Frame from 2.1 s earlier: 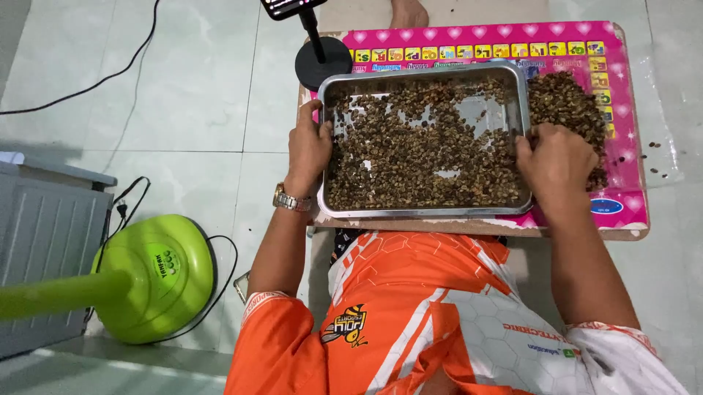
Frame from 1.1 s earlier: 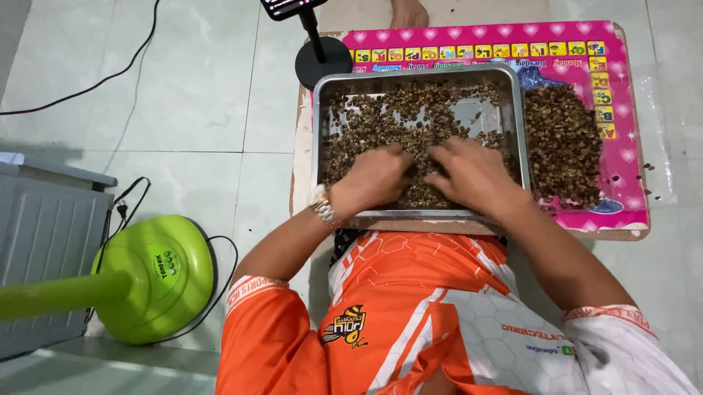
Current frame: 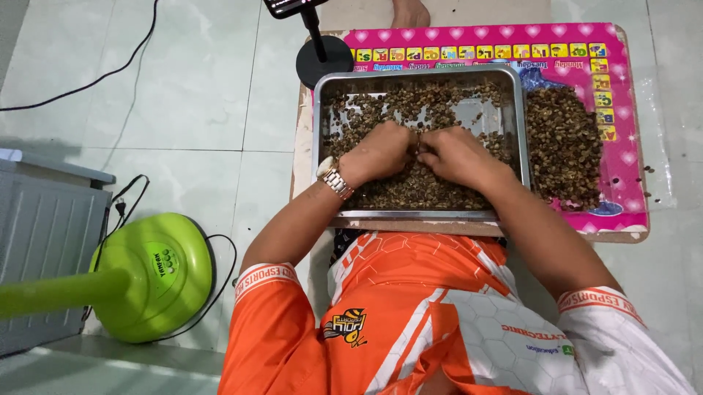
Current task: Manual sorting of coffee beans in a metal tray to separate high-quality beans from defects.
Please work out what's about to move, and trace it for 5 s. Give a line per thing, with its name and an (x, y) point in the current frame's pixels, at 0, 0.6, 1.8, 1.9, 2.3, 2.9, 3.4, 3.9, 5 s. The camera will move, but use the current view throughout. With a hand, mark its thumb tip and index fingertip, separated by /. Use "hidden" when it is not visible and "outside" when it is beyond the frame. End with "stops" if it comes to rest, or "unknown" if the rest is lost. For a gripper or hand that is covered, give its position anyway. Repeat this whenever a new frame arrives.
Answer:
left hand: (406, 156)/(406, 154) (405, 149)/(412, 146) (410, 173)/(411, 163) (407, 176)/(409, 167) (415, 157)/(419, 152) (409, 176)/(415, 170) (411, 187)/(411, 179) (420, 147)/(426, 142) (426, 163)/(422, 157)
right hand: (429, 158)/(428, 156) (436, 149)/(432, 145) (435, 173)/(439, 164) (430, 187)/(434, 174) (436, 169)/(435, 166) (438, 173)/(436, 168) (441, 176)/(437, 171) (442, 159)/(442, 152) (570, 125)/(555, 106)

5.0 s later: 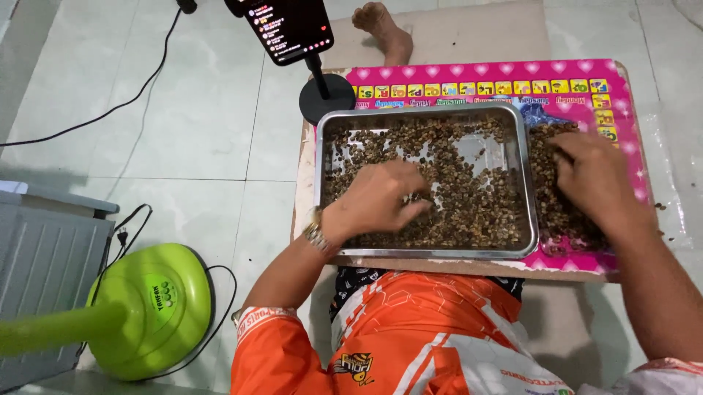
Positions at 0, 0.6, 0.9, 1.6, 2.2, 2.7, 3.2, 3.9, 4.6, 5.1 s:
left hand: (422, 201)/(418, 195) (429, 271)/(438, 267) (398, 183)/(402, 180) (413, 185)/(420, 184) (442, 171)/(442, 159) (401, 190)/(405, 176) (397, 214)/(401, 211) (411, 180)/(417, 180) (415, 189)/(415, 177) (396, 213)/(398, 204)
right hand: (565, 158)/(550, 140) (475, 182)/(473, 166) (441, 188)/(446, 173) (439, 195)/(435, 194) (460, 170)/(455, 157) (554, 155)/(541, 140) (429, 224)/(428, 207) (437, 192)/(422, 179) (508, 164)/(501, 148) (486, 180)/(484, 164)

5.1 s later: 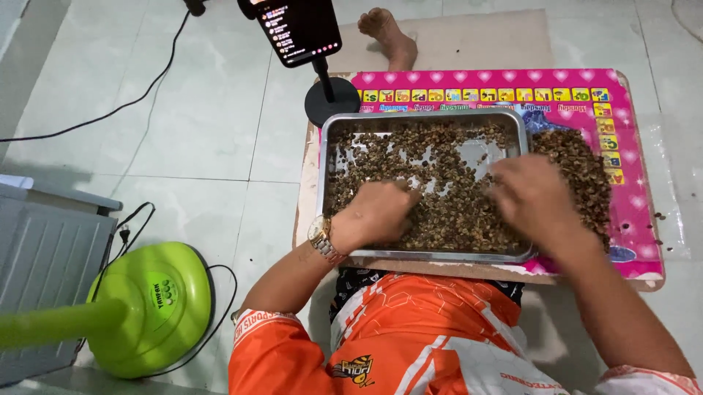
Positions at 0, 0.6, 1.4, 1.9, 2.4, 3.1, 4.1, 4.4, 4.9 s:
left hand: (401, 215)/(404, 206) (400, 204)/(402, 205) (382, 190)/(401, 182) (381, 219)/(386, 200) (401, 204)/(405, 203) (396, 206)/(395, 197) (396, 199)/(412, 198) (406, 192)/(423, 190) (425, 195)/(440, 182)
right hand: (492, 186)/(491, 170) (436, 215)/(435, 210) (437, 200)/(432, 198) (433, 203)/(440, 205) (433, 206)/(427, 207) (570, 167)/(573, 151) (444, 204)/(441, 196) (447, 206)/(443, 196) (445, 186)/(432, 185)

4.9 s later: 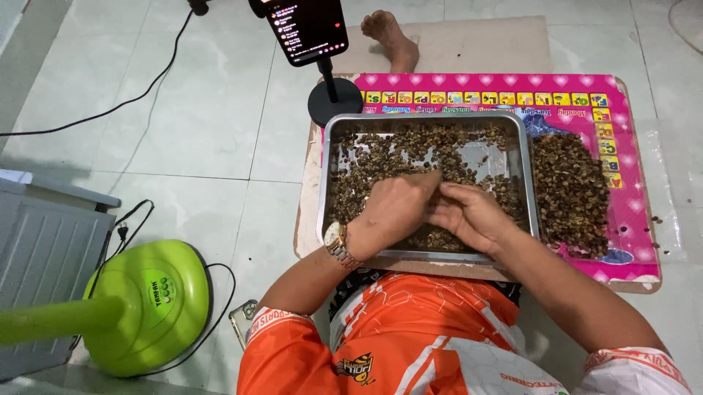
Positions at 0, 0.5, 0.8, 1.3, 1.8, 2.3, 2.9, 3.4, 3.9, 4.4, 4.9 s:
left hand: (424, 194)/(439, 181) (410, 205)/(407, 196) (402, 207)/(402, 197) (413, 215)/(413, 214) (417, 202)/(417, 199) (412, 214)/(411, 203) (421, 206)/(416, 175) (397, 211)/(399, 196) (398, 208)/(398, 207) (414, 198)/(413, 196) (427, 184)/(432, 186)
right hand: (444, 185)/(431, 185) (528, 170)/(525, 163) (565, 173)/(554, 156) (434, 223)/(436, 210) (443, 201)/(444, 198) (484, 178)/(493, 177) (460, 191)/(460, 173) (432, 213)/(437, 198) (431, 215)/(431, 211) (447, 199)/(449, 189) (448, 190)/(445, 173)

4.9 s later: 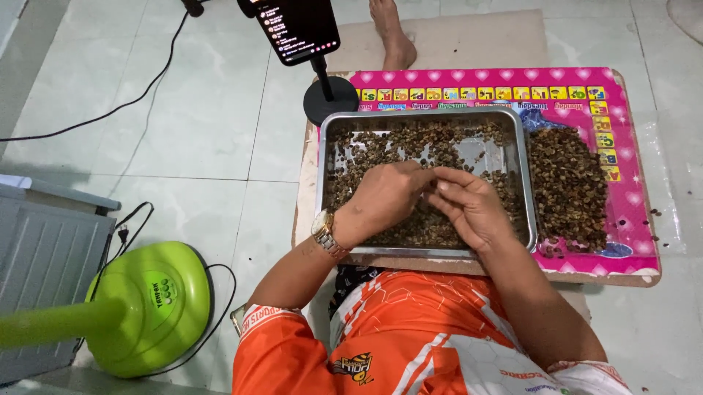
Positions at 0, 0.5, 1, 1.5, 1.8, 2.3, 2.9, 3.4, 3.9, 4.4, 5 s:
left hand: (424, 182)/(428, 184) (409, 202)/(410, 192) (391, 208)/(390, 199) (392, 218)/(387, 214) (394, 202)/(398, 201) (397, 219)/(395, 216) (393, 210)/(390, 202) (396, 210)/(395, 209) (428, 191)/(428, 189) (390, 205)/(395, 195) (198, 7)/(191, 3)
right hand: (445, 188)/(442, 171) (492, 178)/(486, 163) (536, 160)/(527, 149) (420, 218)/(423, 200) (420, 212)/(424, 209) (416, 228)/(416, 213) (411, 230)/(414, 216) (418, 213)/(423, 213) (432, 178)/(420, 183) (473, 183)/(442, 179) (552, 155)/(540, 129)

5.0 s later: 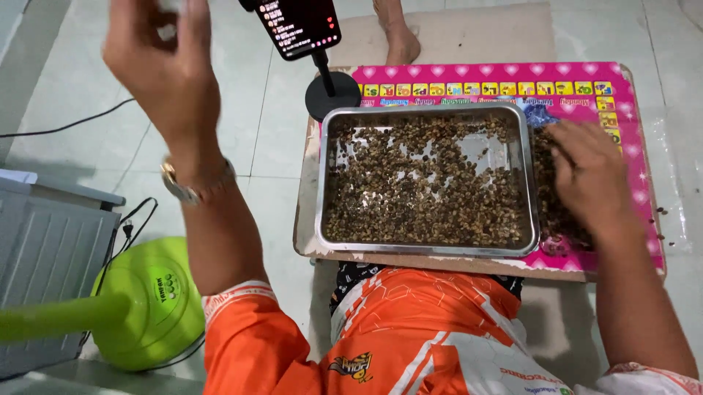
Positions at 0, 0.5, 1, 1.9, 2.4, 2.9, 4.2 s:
right hand: (559, 154)/(547, 129) (494, 177)/(492, 153) (477, 189)/(473, 166) (440, 221)/(436, 196) (439, 223)/(434, 198) stops

